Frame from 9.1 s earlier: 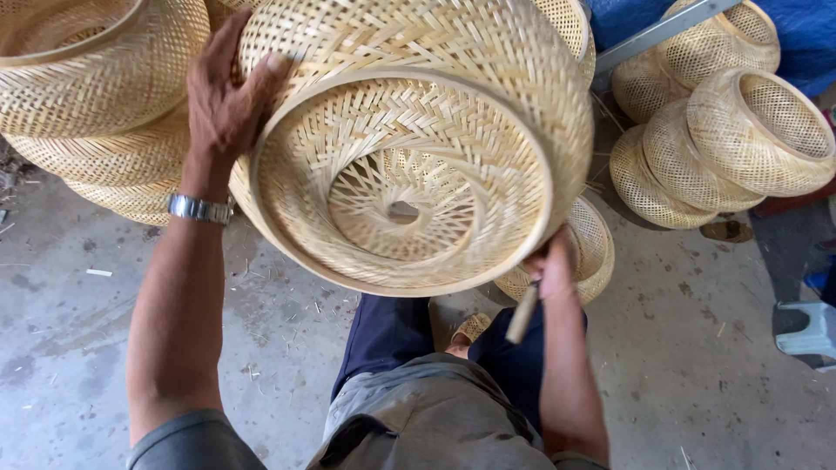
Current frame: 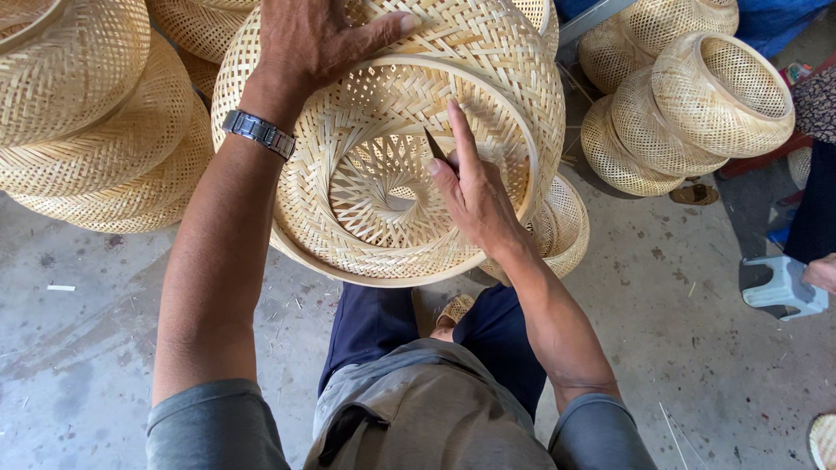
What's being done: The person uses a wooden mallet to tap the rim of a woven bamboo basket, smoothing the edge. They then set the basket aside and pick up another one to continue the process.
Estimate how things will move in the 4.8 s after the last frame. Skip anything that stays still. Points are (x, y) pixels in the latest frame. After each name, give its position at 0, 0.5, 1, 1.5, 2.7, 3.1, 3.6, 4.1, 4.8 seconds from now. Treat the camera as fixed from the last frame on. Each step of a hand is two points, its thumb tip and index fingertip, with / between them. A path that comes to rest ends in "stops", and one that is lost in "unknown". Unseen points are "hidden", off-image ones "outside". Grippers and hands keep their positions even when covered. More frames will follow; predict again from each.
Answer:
large woven bamboo basket: hidden hidden hidden (387, 129) (380, 133) (404, 123) (416, 129) (405, 124) (407, 128)
knife with wooden handle: (441, 157) (435, 153) (514, 302) (540, 198) (501, 307) (525, 291) (620, 213) (604, 210) (594, 207)
right hand: (431, 164)/(459, 103) (422, 165)/(451, 102) (526, 220)/(517, 179) (534, 200)/(549, 151) (540, 219)/(515, 236) (565, 195)/(531, 217) (604, 84)/(591, 131) (578, 89)/(575, 130) (567, 75)/(561, 113)

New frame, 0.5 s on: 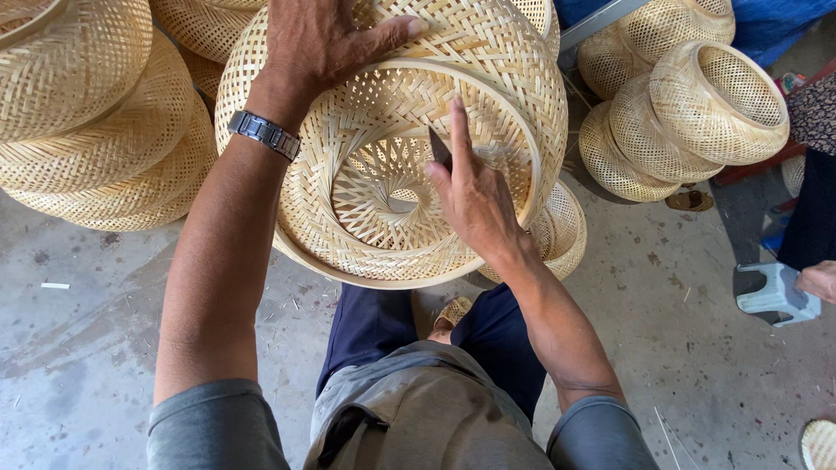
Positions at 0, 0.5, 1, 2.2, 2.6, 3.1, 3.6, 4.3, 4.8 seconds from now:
large woven bamboo basket: hidden hidden (395, 129) (388, 132) (412, 123) (424, 130) (413, 125) stops
knife with wooden handle: (443, 154) (517, 305) (546, 202) (502, 310) (527, 295) (625, 219) (609, 216) (600, 213) (511, 319)
right hand: (429, 166)/(460, 104) (532, 224)/(523, 183) (540, 204)/(557, 155) (544, 223)/(519, 240) (570, 199)/(535, 221) (614, 90)/(599, 136) (587, 94)/(582, 135) (577, 80)/(569, 118) (553, 233)/(524, 241)

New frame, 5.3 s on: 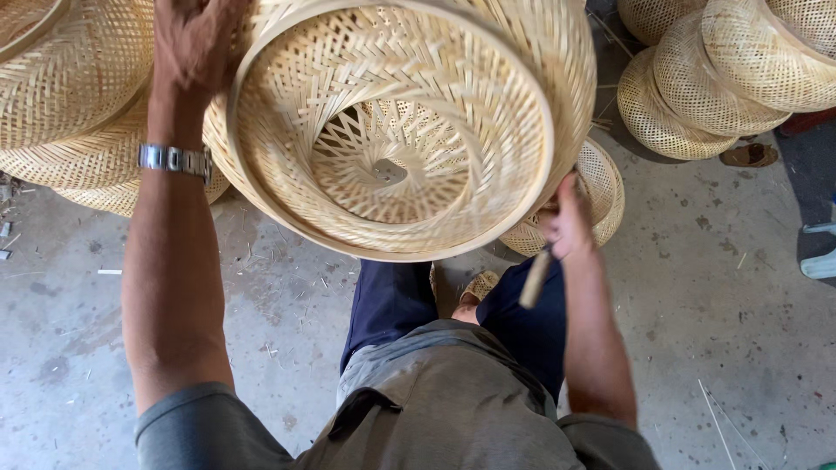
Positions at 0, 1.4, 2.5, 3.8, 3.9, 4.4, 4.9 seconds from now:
large woven bamboo basket: (402, 98) (385, 102) (405, 96) (405, 78) (411, 82) (418, 94) (410, 114)
knife with wooden handle: (538, 270) (569, 215) (570, 239) (589, 224) (604, 217) (617, 212) (617, 206)
right hand: (572, 174)/(546, 191) (594, 101)/(580, 119) (587, 180)/(570, 149) (573, 176)/(577, 126) (583, 162)/(588, 110) (588, 140)/(593, 83) (581, 106)/(571, 79)

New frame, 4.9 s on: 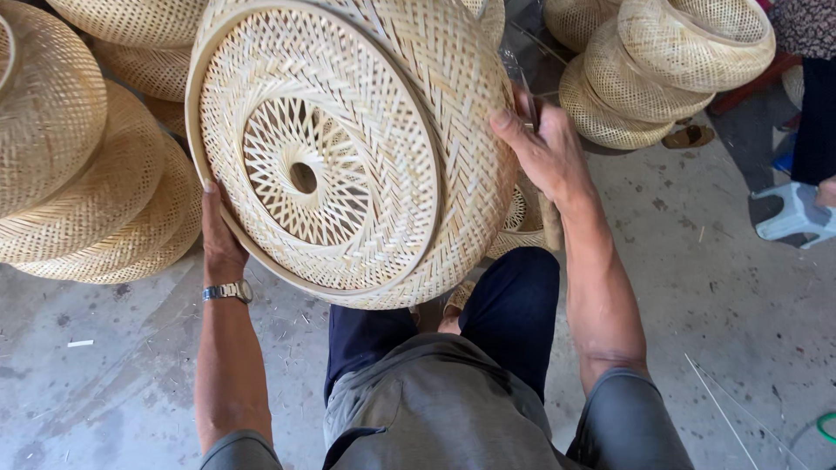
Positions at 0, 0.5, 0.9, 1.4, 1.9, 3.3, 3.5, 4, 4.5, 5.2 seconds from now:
large woven bamboo basket: (350, 144) (369, 157) (366, 154) (390, 146) (412, 129) (418, 99) (412, 104) (429, 190) (460, 242) (650, 204)
knife with wooden handle: (549, 209) (559, 189) (560, 193) (567, 204) (568, 224) (581, 230) (589, 233) (633, 255) (618, 291) hidden
left hand: (212, 185)/(236, 166) (193, 179)/(237, 173) (187, 163)/(210, 138) (201, 139)/(212, 119) (232, 139)/(213, 93) (230, 166)/(255, 132) (255, 181)/(239, 151) (295, 205)/(324, 186) (337, 216)/(367, 207) (324, 286)/(318, 263)
right hand: (495, 121)/(492, 96) (516, 89)/(501, 90) (530, 81)/(515, 96) (565, 94)/(554, 96) (593, 125)/(556, 136) (570, 191)/(581, 134) (569, 202)/(591, 130) (594, 251)/(601, 168) (614, 276)/(571, 204) (734, 128)/(725, 132)

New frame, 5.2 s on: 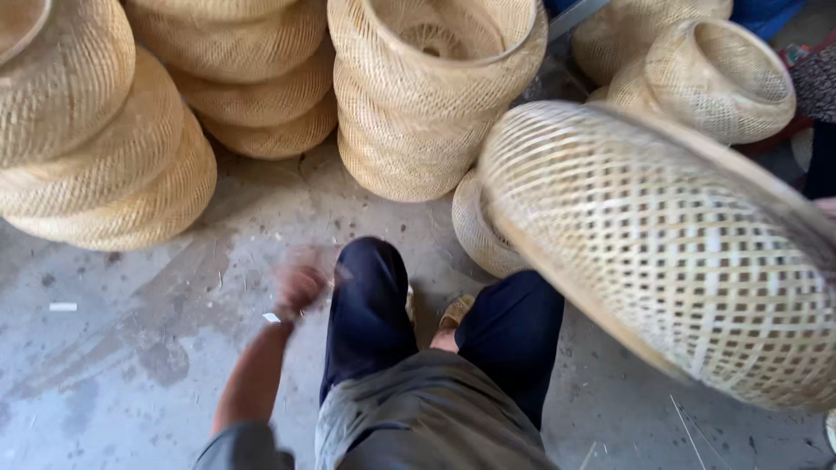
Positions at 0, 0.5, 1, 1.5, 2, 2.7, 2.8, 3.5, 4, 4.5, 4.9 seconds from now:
large woven bamboo basket: (679, 255) (715, 324) (669, 352) (656, 347) (642, 371) (615, 354) (615, 356) (615, 366) (605, 370) (610, 367) (615, 378)
knife with wooden handle: hidden hidden (759, 411) (737, 405) (718, 406) (683, 401) (683, 404) (675, 412) (665, 413) stops
left hand: (334, 292)/(331, 268) (351, 243)/(331, 229) (395, 320)/(384, 307) (410, 317)/(402, 299) (388, 270)/(366, 245) (396, 266)/(373, 240) (396, 271)/(376, 245) (375, 264)/(359, 239) (404, 343)/(398, 297) (398, 285)/(387, 254) (403, 302)/(387, 255)
right hand: (774, 196)/(758, 196) (778, 264)/(775, 282) (746, 315)/(744, 340) (727, 321)/(727, 336) (699, 331)/(697, 346) (672, 330)/(677, 346) (672, 332)/(676, 348) (668, 341)/(670, 358) (655, 343)/(658, 358) (660, 351)/(662, 367) (658, 354)/(668, 374)

